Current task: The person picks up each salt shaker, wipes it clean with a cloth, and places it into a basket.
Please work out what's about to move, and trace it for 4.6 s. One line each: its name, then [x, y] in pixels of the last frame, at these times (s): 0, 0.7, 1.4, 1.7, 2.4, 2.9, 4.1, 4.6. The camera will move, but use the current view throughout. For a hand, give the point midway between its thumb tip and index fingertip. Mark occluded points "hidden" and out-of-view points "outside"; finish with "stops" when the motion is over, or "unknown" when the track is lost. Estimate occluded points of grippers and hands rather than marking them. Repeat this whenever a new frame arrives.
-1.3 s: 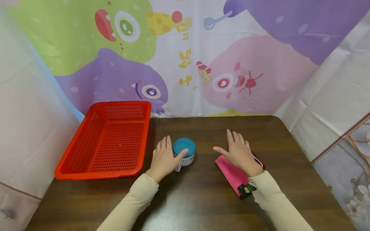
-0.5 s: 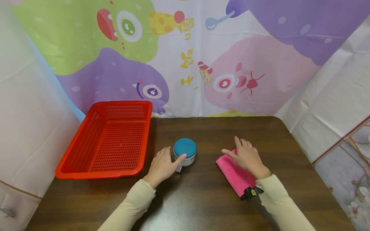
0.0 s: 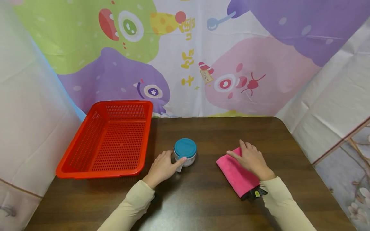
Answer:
left hand: [177, 153] [180, 160] stops
right hand: [231, 144] [241, 151] [245, 156] [245, 157] [244, 158] [243, 157] [239, 154] [237, 151]

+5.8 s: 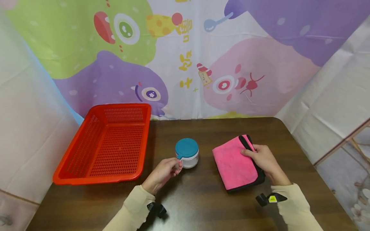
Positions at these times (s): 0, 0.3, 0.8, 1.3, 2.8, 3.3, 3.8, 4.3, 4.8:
clear salt shaker with teal lid: [187, 153] [186, 150] [187, 148] [189, 147] [193, 145] stops
pink cloth with black trim: [238, 163] [237, 160] [236, 158] [233, 157] [226, 156] [223, 159] [220, 160] [217, 162] [216, 162]
left hand: [179, 162] [178, 160] [179, 158] [179, 157] [182, 156] [183, 155] stops
right hand: [237, 150] [237, 148] [236, 145] [235, 145] [224, 147] [219, 149] [214, 149] [210, 147] [209, 148]

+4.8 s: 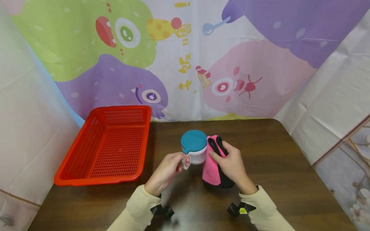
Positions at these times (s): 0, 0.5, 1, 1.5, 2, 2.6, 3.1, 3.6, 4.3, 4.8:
pink cloth with black trim: [215, 163] [211, 166] [206, 167] [203, 168] [205, 170] [205, 169] [203, 170] stops
right hand: [208, 148] [204, 153] [198, 158] [194, 161] [198, 155] [198, 156] [194, 160] [193, 160] [194, 154] [195, 155]

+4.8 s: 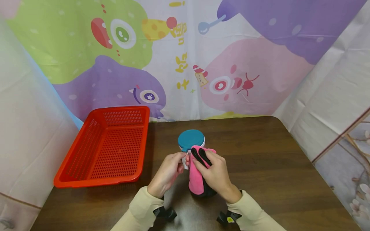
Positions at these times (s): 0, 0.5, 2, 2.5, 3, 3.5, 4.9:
clear salt shaker with teal lid: [191, 144] [190, 146] [192, 154] [192, 153] [193, 149] [190, 147] [190, 146]
pink cloth with black trim: [199, 170] [203, 169] [215, 158] [214, 157] [216, 158] [209, 166] [198, 171]
left hand: [185, 155] [183, 156] [175, 162] [177, 160] [180, 157] [180, 156] [183, 155]
right hand: [193, 154] [196, 153] [207, 142] [207, 143] [208, 145] [202, 151] [192, 157]

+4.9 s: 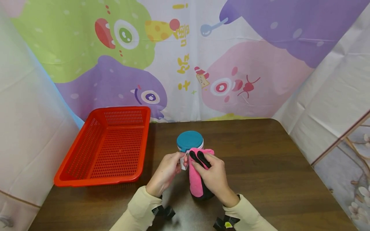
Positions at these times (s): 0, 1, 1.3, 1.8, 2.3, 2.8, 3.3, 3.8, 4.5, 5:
clear salt shaker with teal lid: [190, 146] [190, 150] [193, 152] [197, 156] [197, 156] [197, 155] [196, 154] [192, 152] stops
pink cloth with black trim: [199, 172] [212, 167] [216, 164] [219, 163] [219, 163] [219, 163] [219, 163] [213, 168] [198, 177] [195, 180]
left hand: [183, 155] [180, 159] [181, 161] [182, 163] [182, 163] [182, 163] [181, 162] [180, 159] stops
right hand: [192, 157] [205, 150] [209, 147] [211, 147] [212, 147] [212, 148] [211, 148] [206, 151] [191, 158] [187, 162]

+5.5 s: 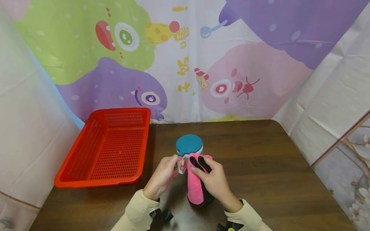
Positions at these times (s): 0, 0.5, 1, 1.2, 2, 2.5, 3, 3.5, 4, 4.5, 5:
clear salt shaker with teal lid: [190, 150] [188, 151] [187, 151] [187, 153] [192, 161] [192, 161] [193, 164] [195, 166] [198, 169] stops
pink cloth with black trim: [198, 179] [202, 178] [210, 172] [212, 171] [216, 165] [215, 164] [215, 164] [214, 162] [212, 159] [213, 159] [217, 162]
left hand: [180, 158] [178, 160] [174, 161] [173, 162] [173, 168] [172, 168] [173, 169] stops
right hand: [190, 162] [195, 161] [202, 157] [204, 155] [211, 152] [209, 151] [209, 150] [207, 149] [206, 148] [207, 147] [211, 150]

